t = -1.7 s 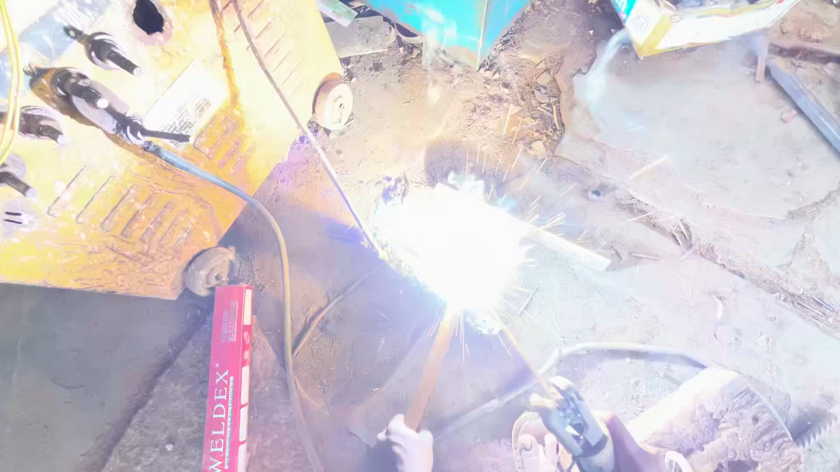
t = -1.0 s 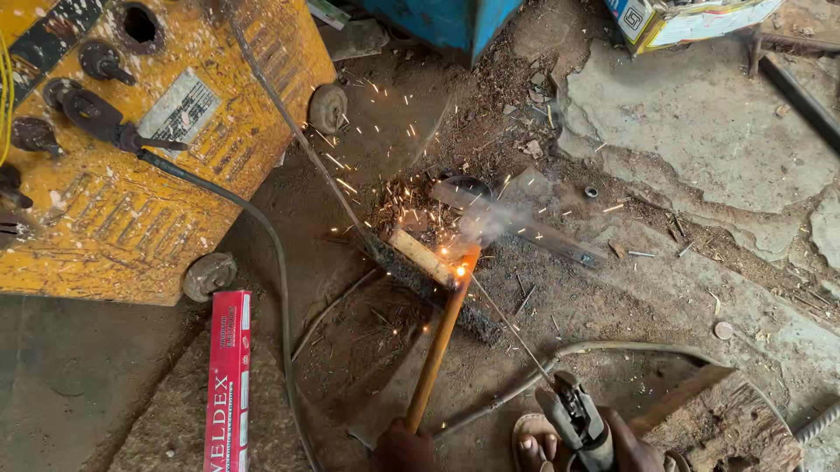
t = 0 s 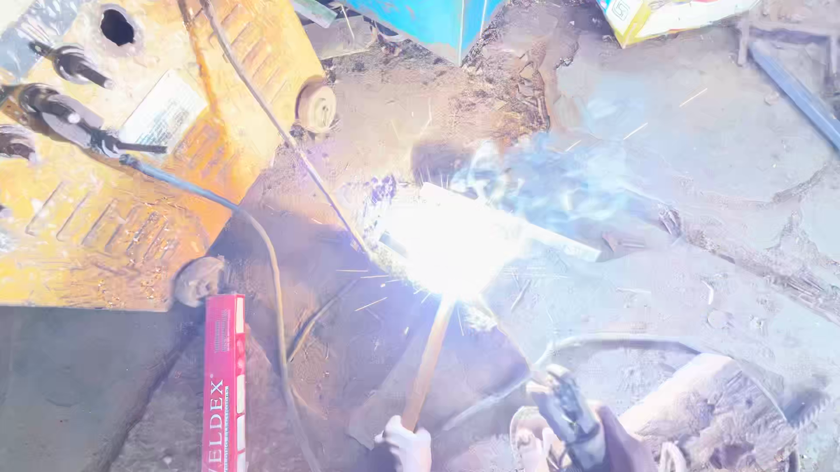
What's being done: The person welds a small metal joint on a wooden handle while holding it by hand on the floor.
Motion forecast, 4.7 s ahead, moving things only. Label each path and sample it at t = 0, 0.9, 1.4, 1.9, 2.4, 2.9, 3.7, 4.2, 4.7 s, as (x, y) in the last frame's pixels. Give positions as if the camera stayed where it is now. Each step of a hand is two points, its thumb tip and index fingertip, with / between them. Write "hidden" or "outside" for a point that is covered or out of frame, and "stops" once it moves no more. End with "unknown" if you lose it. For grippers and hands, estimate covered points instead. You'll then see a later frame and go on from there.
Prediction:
electrode holder with welding rod: (568, 412) (580, 427) (568, 421) (574, 417) (572, 416) (571, 416) (573, 409) (579, 404) (576, 397)
right hand: (570, 438)/(578, 407) (585, 439)/(580, 411) (557, 450)/(571, 413) (549, 455)/(568, 402) (549, 445)/(568, 405) (546, 466)/(569, 399) (558, 461)/(569, 396) (559, 462)/(567, 395) (558, 456)/(570, 386)

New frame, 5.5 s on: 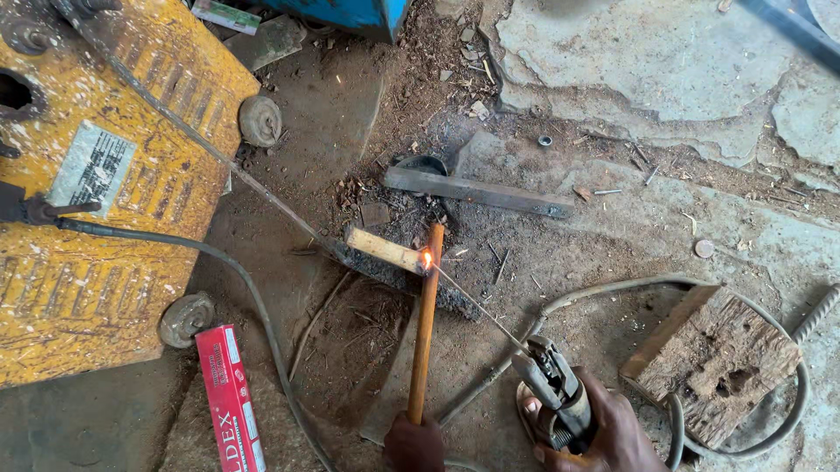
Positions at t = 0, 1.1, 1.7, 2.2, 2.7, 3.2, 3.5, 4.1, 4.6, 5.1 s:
electrode holder with welding rod: (555, 383) (552, 375) (553, 376) (565, 385) (542, 402) (528, 391) (529, 386) (531, 384) (532, 378) (533, 376)
right hand: (545, 447)/(552, 368) (541, 439)/(544, 364) (539, 440)/(546, 365) (546, 443)/(556, 368) (534, 462)/(535, 384) (525, 449)/(522, 376) (521, 447)/(528, 375) (523, 442)/(527, 374) (525, 441)/(530, 372) (524, 440)/(528, 379)

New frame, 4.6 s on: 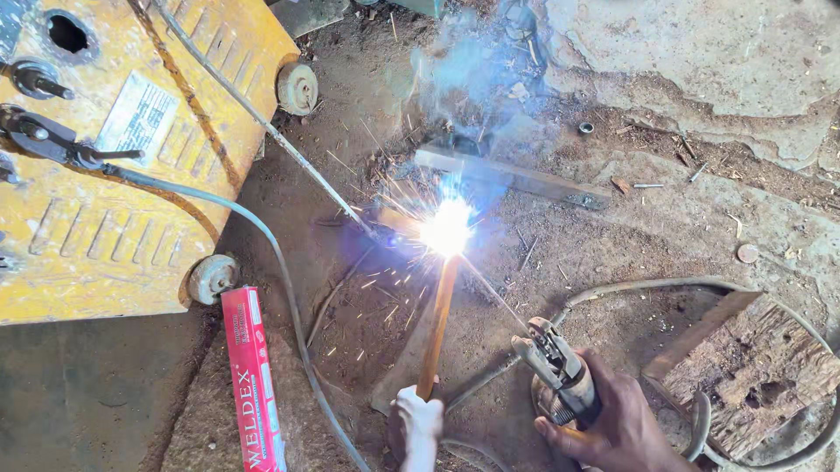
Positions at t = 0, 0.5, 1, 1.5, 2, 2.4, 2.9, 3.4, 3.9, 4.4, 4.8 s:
electrode holder with welding rod: (559, 366) (560, 363) (559, 361) (560, 356) (561, 361) (560, 358) (562, 357) (560, 350) (575, 352) (580, 398) (676, 408)
right hand: (546, 426)/(557, 360) (546, 424)/(554, 366) (543, 421)/(555, 363) (545, 415)/(554, 356) (549, 424)/(559, 368) (546, 420)/(558, 356) (541, 415)/(559, 354) (543, 410)/(558, 356) (551, 410)/(566, 339) (583, 421)/(588, 366) (635, 412)/(646, 367)

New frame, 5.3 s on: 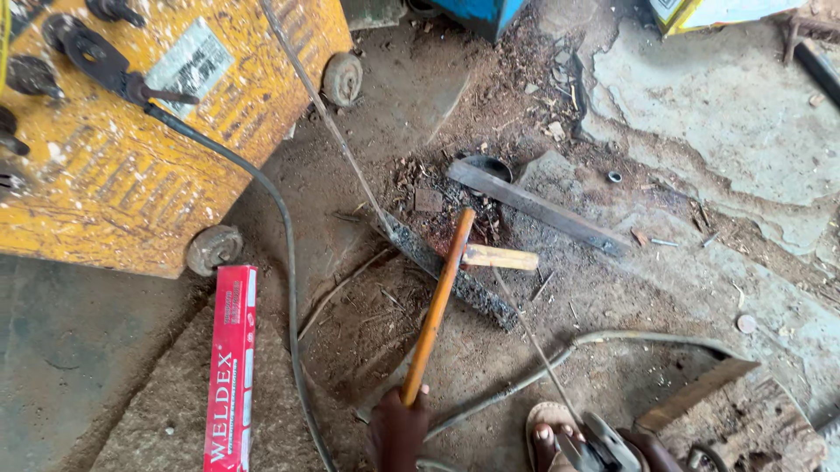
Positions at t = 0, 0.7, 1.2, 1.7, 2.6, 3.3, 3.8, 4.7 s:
electrode holder with welding rod: (598, 448) (547, 381) (559, 382) (553, 376) (567, 383) (553, 392) stops
right hand: (593, 449)/(605, 413) (546, 405)/(555, 371) (550, 403)/(564, 374) (535, 417)/(561, 368) (546, 417)/(565, 376) (527, 434)/(554, 386) (541, 426)/(560, 387) (521, 436)/(550, 383)

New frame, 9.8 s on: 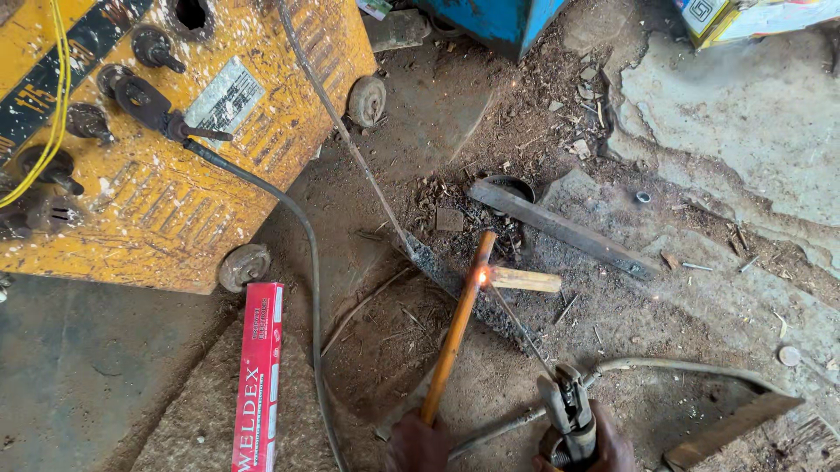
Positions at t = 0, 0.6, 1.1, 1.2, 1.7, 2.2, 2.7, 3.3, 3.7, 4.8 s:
right hand: (535, 454)/(559, 402) (537, 454)/(567, 401) (538, 454)/(562, 406) (539, 453)/(562, 406) (546, 448)/(566, 406) (561, 444)/(585, 403) (538, 447)/(560, 406) (542, 448)/(568, 400) (534, 451)/(562, 389) (537, 447)/(563, 390)

